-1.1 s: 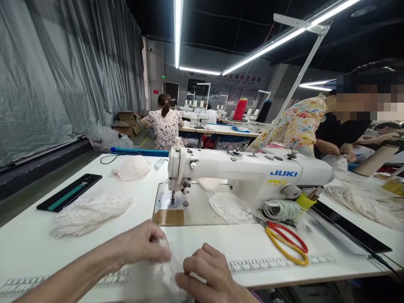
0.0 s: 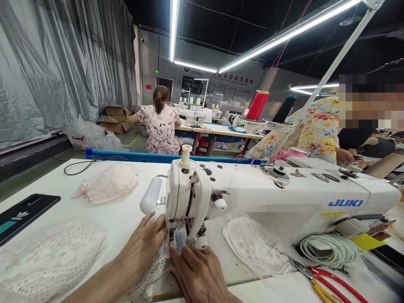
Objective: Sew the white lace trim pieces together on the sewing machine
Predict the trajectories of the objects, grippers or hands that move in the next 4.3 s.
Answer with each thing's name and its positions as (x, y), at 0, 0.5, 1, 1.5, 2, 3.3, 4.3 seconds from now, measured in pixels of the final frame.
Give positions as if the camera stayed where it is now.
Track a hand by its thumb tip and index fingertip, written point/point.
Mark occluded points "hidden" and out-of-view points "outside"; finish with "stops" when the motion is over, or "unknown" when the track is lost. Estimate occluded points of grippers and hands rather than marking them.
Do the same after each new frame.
white lace piece: (153, 271) (156, 263) (158, 230) (153, 225) (155, 302) hidden hidden
left hand: (162, 242)/(168, 251) (163, 231)/(164, 251) (163, 260)/(170, 269) (169, 261)/(174, 249) unknown
right hand: (173, 264)/(171, 252) (174, 260)/(172, 246) (176, 267)/(174, 256) (178, 264)/(176, 257) (166, 283)/(176, 267) unknown

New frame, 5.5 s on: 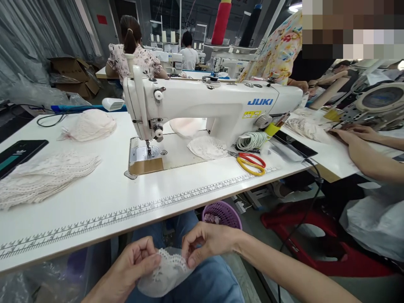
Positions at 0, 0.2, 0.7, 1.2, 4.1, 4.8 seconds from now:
white lace piece: (164, 273) (165, 269) (164, 263) (166, 278) (144, 155) (140, 148)
left hand: (162, 251)/(145, 265) (162, 247)/(146, 262) (156, 242)/(145, 251) (174, 258)/(163, 268) (151, 157)/(151, 152) (147, 163)/(147, 169)
right hand: (194, 273)/(183, 265) (197, 274)/(184, 265) (200, 267)/(186, 257) (173, 291)/(174, 267) (152, 160)/(154, 158) (152, 158)/(153, 158)

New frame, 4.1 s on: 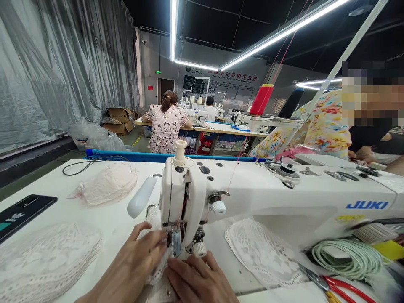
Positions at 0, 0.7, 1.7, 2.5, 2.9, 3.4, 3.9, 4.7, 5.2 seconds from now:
white lace piece: (158, 257) (155, 238) (152, 250) hidden hidden hidden outside outside outside
left hand: (168, 261)/(168, 244) (158, 272)/(156, 287) (168, 222)/(163, 222) unknown
right hand: (171, 287)/(173, 272) (173, 290)/(172, 277) (172, 296)/(171, 279) unknown

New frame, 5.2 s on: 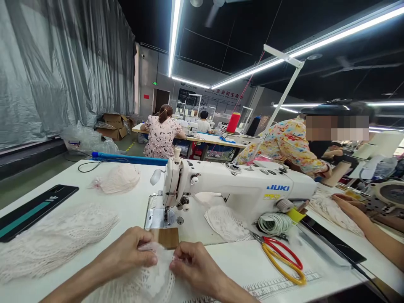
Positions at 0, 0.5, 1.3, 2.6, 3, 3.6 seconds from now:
white lace piece: (144, 279) (140, 241) (136, 229) (141, 222) (141, 217) (141, 214)
left hand: (161, 256)/(144, 255) (162, 217)/(156, 215) (160, 228)/(166, 236) unknown
right hand: (171, 266)/(177, 269) (179, 234)/(171, 231) (174, 234)/(168, 232) (175, 229)/(173, 231) (170, 234)/(170, 227) (170, 237)/(171, 230)

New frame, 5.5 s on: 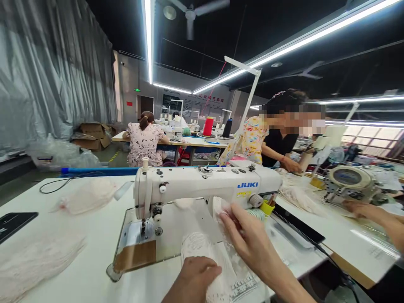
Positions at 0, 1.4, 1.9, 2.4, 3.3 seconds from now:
white lace piece: (205, 257) (204, 245) stops
white lace piece: (221, 212) (137, 265) (137, 251) (134, 237) (135, 232)
left hand: (211, 285)/(218, 273) (125, 248)/(142, 251) unknown
right hand: (222, 214)/(227, 228) (148, 244)/(151, 249) (148, 249)/(146, 247) (140, 260)/(144, 238) (146, 245)/(143, 248)

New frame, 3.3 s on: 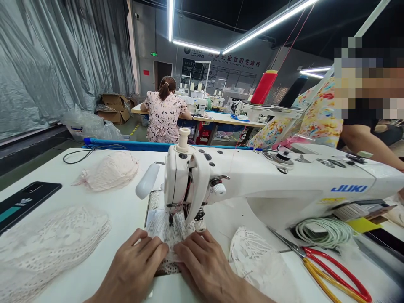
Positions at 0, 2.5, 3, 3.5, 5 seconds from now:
white lace piece: (167, 240) hidden hidden (171, 235) (162, 214)

